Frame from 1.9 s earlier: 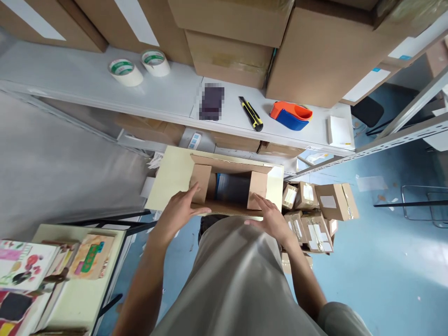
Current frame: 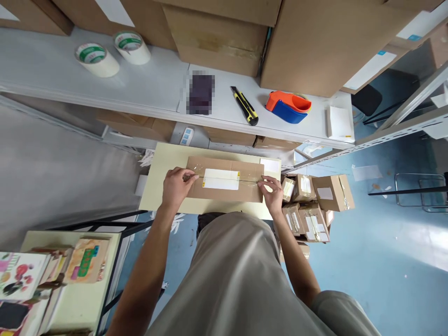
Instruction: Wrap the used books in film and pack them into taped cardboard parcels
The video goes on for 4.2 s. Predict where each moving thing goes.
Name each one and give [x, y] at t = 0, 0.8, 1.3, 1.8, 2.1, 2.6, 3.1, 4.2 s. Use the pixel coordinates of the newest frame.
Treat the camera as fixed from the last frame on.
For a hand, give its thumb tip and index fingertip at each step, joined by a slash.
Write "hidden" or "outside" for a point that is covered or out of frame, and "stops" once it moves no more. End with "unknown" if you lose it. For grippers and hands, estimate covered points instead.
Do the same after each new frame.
brown cardboard box: [224, 179] [217, 176] [217, 176] [217, 176] [217, 176] [217, 176] [217, 176] [213, 179]
orange and blue tape dispenser: [288, 106] [288, 106] [284, 105] [262, 144] [234, 165] [172, 179] [139, 186] [143, 168]
left hand: [196, 175]/[194, 176] [248, 144]/[251, 147] [284, 132]/[293, 134] [245, 170]/[247, 160] [229, 186]/[227, 181] [119, 170]/[154, 168] [104, 167]/[134, 177] [179, 171]/[183, 179]
right hand: [260, 182]/[257, 183] [285, 144]/[279, 141] [283, 110]/[286, 104] [260, 159]/[267, 152] [228, 183]/[239, 172] [178, 197]/[202, 184] [137, 202]/[169, 189] [127, 167]/[158, 171]

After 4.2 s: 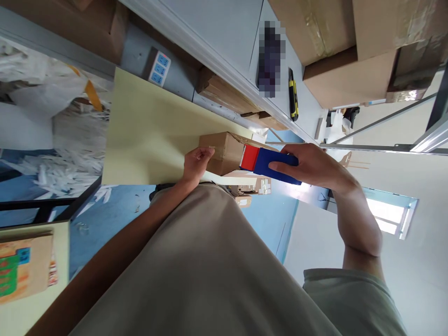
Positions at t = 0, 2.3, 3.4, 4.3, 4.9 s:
brown cardboard box: [227, 154] [226, 156] [232, 159] [234, 163] [242, 163]
orange and blue tape dispenser: [270, 163] [262, 177] [259, 181] [256, 180] [276, 171]
left hand: [216, 147]/[211, 153] [218, 151]/[208, 147] [238, 187]/[234, 144] [233, 172]/[240, 146] [233, 168]/[238, 143]
right hand: [266, 164]/[284, 168] [258, 177]/[272, 179] [255, 182]/[269, 182] [253, 181]/[266, 179] [270, 172]/[279, 171]

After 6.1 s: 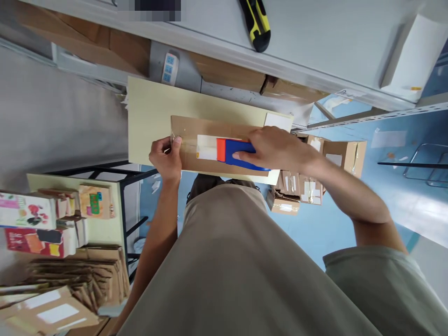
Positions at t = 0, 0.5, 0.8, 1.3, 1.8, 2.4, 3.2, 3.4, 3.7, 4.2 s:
brown cardboard box: [218, 147] [216, 145] [214, 147] [198, 141] [197, 141] [204, 142] [204, 142] [207, 141] [210, 141] [204, 145]
orange and blue tape dispenser: [239, 153] [309, 159] [292, 157] [281, 156] [274, 156] [307, 114] [334, 8] stops
left hand: [176, 139]/[174, 140] [175, 139]/[174, 139] [175, 141]/[176, 142] [156, 130]/[156, 127] [156, 130]/[157, 128] [245, 116]/[233, 78] [232, 128]/[208, 88] [178, 134]/[147, 115] [185, 137]/[161, 127] [159, 136]/[169, 143]
right hand: [235, 156]/[251, 154] [306, 160]/[320, 164] [291, 158]/[302, 159] [281, 158]/[289, 157] [273, 160]/[280, 158] [301, 126]/[309, 123] [297, 88]/[312, 48] [252, 149]/[272, 128] [236, 149]/[263, 144] [246, 148]/[246, 154]

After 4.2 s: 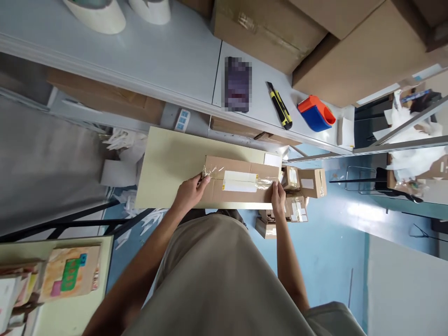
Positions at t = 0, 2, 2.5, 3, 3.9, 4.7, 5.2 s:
brown cardboard box: [241, 181] [222, 172] stops
white shipping label: [272, 161] [272, 161] [268, 160] [270, 159] [266, 156] [261, 156] [265, 160]
left hand: [207, 178]/[207, 182] [271, 166]/[270, 167] unknown
right hand: [276, 181]/[269, 185] [279, 168]/[276, 166] [274, 165]/[273, 163] [277, 163]/[276, 163] [269, 154]/[265, 160] [265, 151]/[265, 159] [265, 151]/[266, 159]

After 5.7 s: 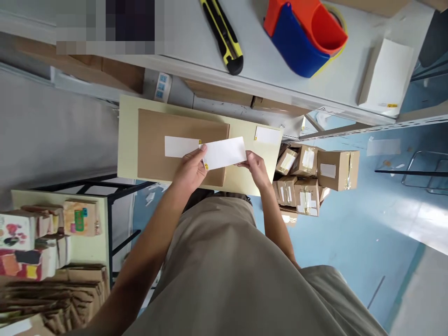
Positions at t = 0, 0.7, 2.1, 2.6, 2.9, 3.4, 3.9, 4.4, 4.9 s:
white shipping label: [224, 153] [165, 150] [67, 163] [74, 169] [86, 161] [77, 163] [123, 150] [155, 157] [168, 164]
left hand: [209, 141]/[213, 147] [135, 171]/[139, 168] [105, 160]/[104, 160] unknown
right hand: [246, 148]/[238, 159] [165, 152]/[183, 168] [63, 175]/[72, 181] [55, 173]/[80, 179] [72, 168]/[94, 175] [69, 167]/[74, 172] [97, 169]/[111, 172] [180, 160]/[188, 164] [185, 165]/[194, 173]

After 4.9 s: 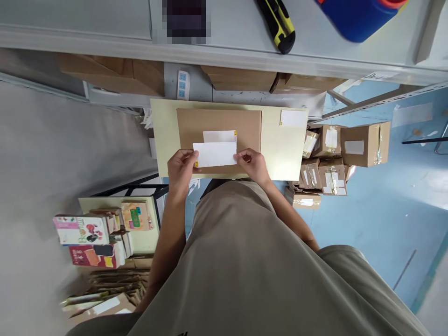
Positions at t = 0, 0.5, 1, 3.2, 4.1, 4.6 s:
white shipping label: [215, 154] [219, 142] stops
left hand: [199, 151]/[194, 155] [203, 139]/[202, 142] [203, 138]/[205, 141] [205, 137]/[208, 140] [204, 138]/[207, 141] [205, 142]/[207, 142]
right hand: [232, 153]/[238, 160] [235, 142]/[237, 149] [236, 139]/[237, 146] [221, 141]/[223, 147] [204, 137]/[216, 148] [201, 132]/[215, 139]

